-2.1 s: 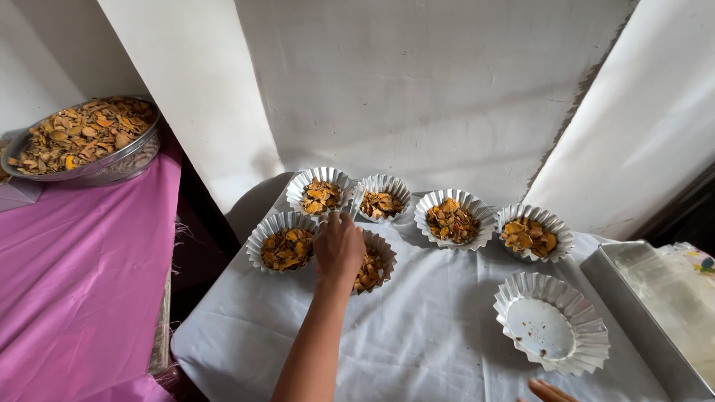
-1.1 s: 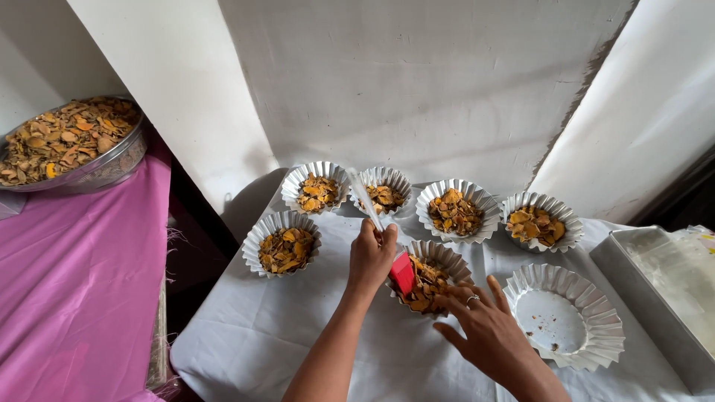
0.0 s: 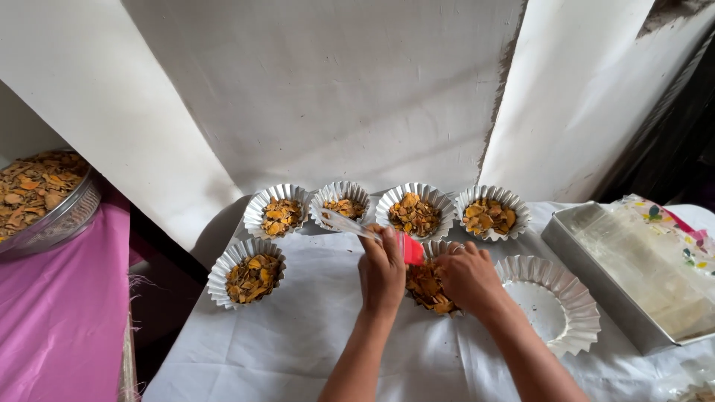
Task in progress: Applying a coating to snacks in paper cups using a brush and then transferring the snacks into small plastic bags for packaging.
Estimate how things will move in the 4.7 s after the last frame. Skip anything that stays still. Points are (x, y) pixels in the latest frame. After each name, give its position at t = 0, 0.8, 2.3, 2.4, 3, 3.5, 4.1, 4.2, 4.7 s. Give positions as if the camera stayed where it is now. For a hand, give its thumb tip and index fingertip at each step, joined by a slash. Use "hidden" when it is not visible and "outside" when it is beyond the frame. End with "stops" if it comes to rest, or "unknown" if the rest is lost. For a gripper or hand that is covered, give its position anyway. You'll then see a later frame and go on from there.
red silicone brush with clear handle: (372, 234) (389, 263) (375, 255) (376, 253) (376, 252) (370, 249) (373, 250) (369, 253) (375, 254)
left hand: (391, 229)/(388, 231) (411, 250)/(400, 251) (394, 250)/(384, 240) (398, 246)/(385, 233) (398, 246)/(389, 232) (391, 246)/(382, 234) (395, 244)/(386, 233) (391, 247)/(381, 236) (396, 251)/(383, 235)
right hand: (443, 273)/(441, 272) (470, 258)/(471, 253) (525, 285)/(531, 283) (487, 270)/(492, 261) (451, 274)/(451, 270) (511, 285)/(519, 291) (437, 290)/(442, 292) (442, 283)/(443, 280) (510, 282)/(507, 276)

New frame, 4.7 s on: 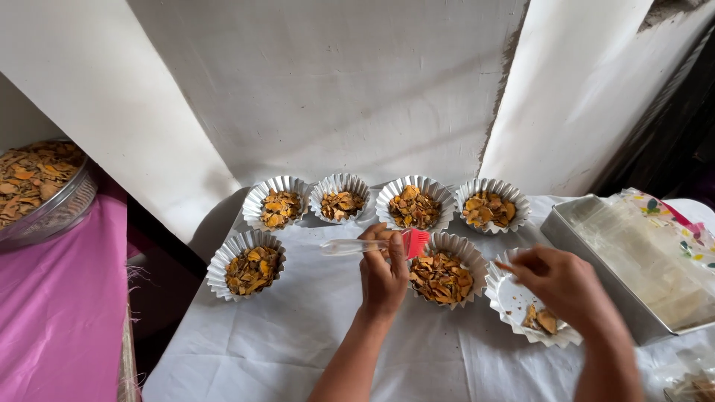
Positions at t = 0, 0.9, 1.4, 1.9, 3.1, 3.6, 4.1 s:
left hand: (398, 241)/(384, 226) (411, 244)/(356, 218) (411, 242)/(375, 217) (404, 245)/(371, 218) (397, 239)/(365, 216) (394, 237)/(360, 214) (413, 243)/(396, 222)
right hand: (511, 273)/(507, 267) (458, 255)/(458, 250) (507, 263)/(509, 262) (445, 287)/(445, 287) (425, 276)/(430, 273) (426, 270)/(427, 269) (469, 259)/(470, 255)

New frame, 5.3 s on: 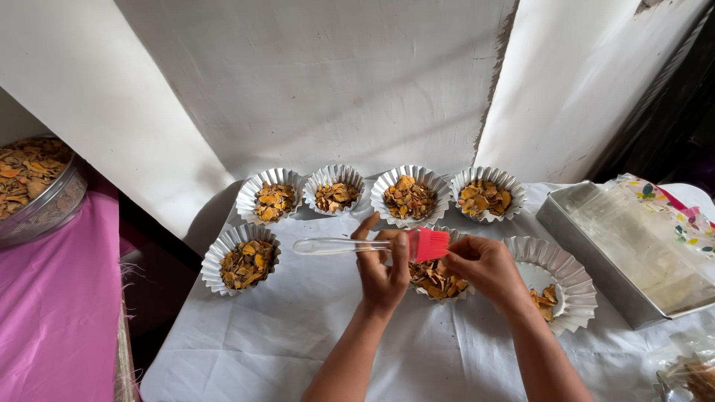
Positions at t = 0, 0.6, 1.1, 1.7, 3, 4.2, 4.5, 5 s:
red silicone brush with clear handle: (374, 245) (398, 252) (373, 241) (388, 262) (362, 245) (376, 234) (395, 242) (388, 235)
dried orange snack slice: (445, 257) (458, 246) hidden hidden hidden hidden hidden hidden
dried orange snack slice: hidden hidden hidden (457, 254) (446, 244) hidden hidden hidden
left hand: (405, 239)/(380, 213) (417, 243)/(399, 220) (399, 231)/(378, 211) (418, 249)/(397, 227) (384, 235)/(385, 232) (397, 231)/(398, 228) (411, 237)/(410, 237) (412, 234)/(410, 233)
right hand: (441, 258)/(442, 260) (462, 247)/(464, 246) (460, 256)/(463, 250) (451, 251)/(447, 248) (446, 249)/(447, 244) (439, 266)/(442, 263) (456, 244)/(453, 243) (480, 248)/(478, 246)

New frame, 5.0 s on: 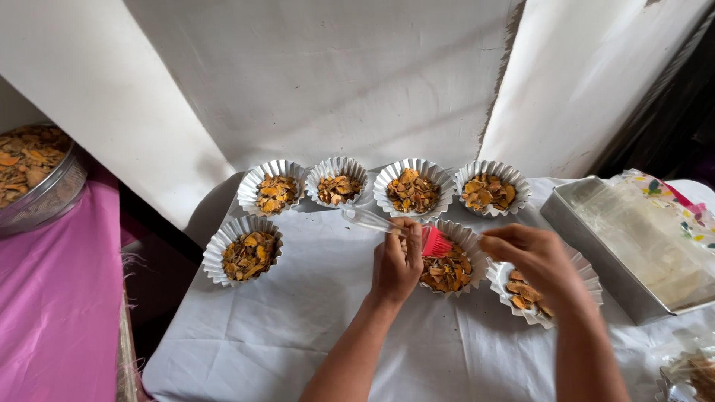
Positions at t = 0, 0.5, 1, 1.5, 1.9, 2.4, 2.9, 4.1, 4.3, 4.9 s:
red silicone brush with clear handle: (393, 229) (386, 226) (380, 236) (396, 232) (380, 227) (365, 224) (369, 225) (368, 221) (370, 231) (389, 232)
left hand: (418, 229)/(416, 228) (408, 224)/(406, 223) (404, 229)/(404, 228) (414, 227)/(412, 229) (403, 225)/(401, 226) (387, 217)/(386, 217) (392, 218)/(394, 218) (390, 217)/(390, 217) (397, 221)/(397, 223) (413, 229)/(410, 226)
right hand: (487, 244)/(484, 243) (452, 273)/(456, 273) (459, 249)/(457, 248) (468, 237)/(466, 236) (531, 265)/(529, 271) (434, 269)/(433, 259) (453, 259)/(452, 255) (445, 263)/(449, 269) (457, 241)/(457, 240) (511, 267)/(516, 272)

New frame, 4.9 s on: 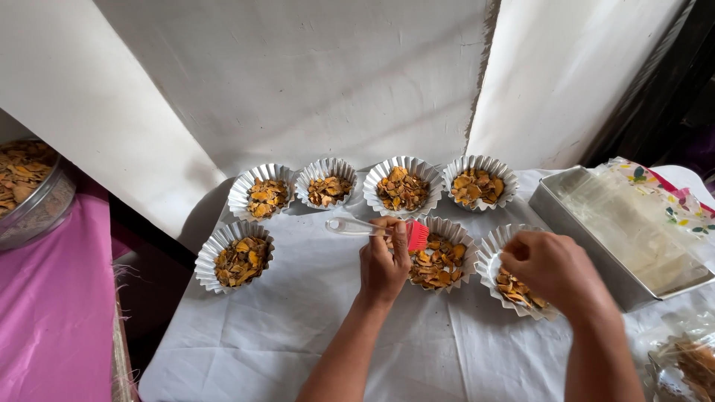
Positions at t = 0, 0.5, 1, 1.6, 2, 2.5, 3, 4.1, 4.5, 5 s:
red silicone brush with clear handle: (378, 230) (370, 228) (378, 234) (367, 229) (367, 228) (369, 236) (374, 230) (363, 229) stops
left hand: (401, 226)/(398, 224) (394, 222)/(392, 220) (405, 228)/(401, 227) (391, 221)/(386, 218) (389, 221)/(386, 219) (392, 229)/(390, 228) (395, 227)/(393, 223) (386, 222)/(383, 221) stops
right hand: (500, 258)/(506, 263) (458, 254)/(460, 252) (456, 238)/(455, 226) (427, 267)/(423, 254) (432, 252)/(429, 247) (445, 232)/(445, 224) (513, 257)/(510, 244) (434, 236)/(432, 230) (449, 237)/(445, 227) (451, 257)/(452, 243)

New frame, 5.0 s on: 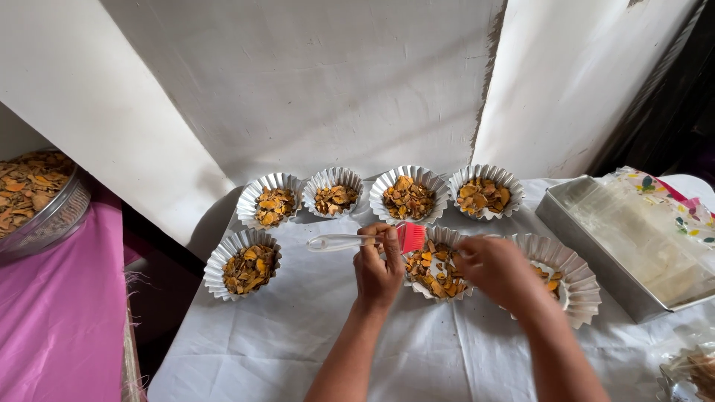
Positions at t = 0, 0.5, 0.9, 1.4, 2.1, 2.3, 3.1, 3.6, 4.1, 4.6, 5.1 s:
red silicone brush with clear handle: (369, 239) (372, 239) (380, 235) (381, 232) (367, 227) (367, 228) (383, 245) (376, 238) (374, 237) (366, 239) (365, 234)
dried orange snack slice: hidden hidden (448, 245) (485, 238) hidden hidden hidden hidden hidden hidden hidden
left hand: (393, 233)/(389, 230) (396, 231)/(393, 228) (398, 231)/(398, 232) (401, 231)/(400, 232) (387, 225)/(387, 224) (386, 224)/(386, 224) (406, 240)/(403, 237) (399, 233)/(395, 231) (397, 232)/(395, 229) (390, 230)/(388, 230) (387, 230)/(386, 229)
right hand: (460, 269)/(461, 254) (436, 278)/(435, 271) (443, 253)/(445, 246) (484, 247)/(485, 237) (431, 270)/(429, 266) (442, 268)/(443, 271) (485, 253)/(487, 253) (452, 267)/(454, 257) (437, 267)/(439, 263) (444, 249)/(442, 233) (502, 273)/(496, 254)

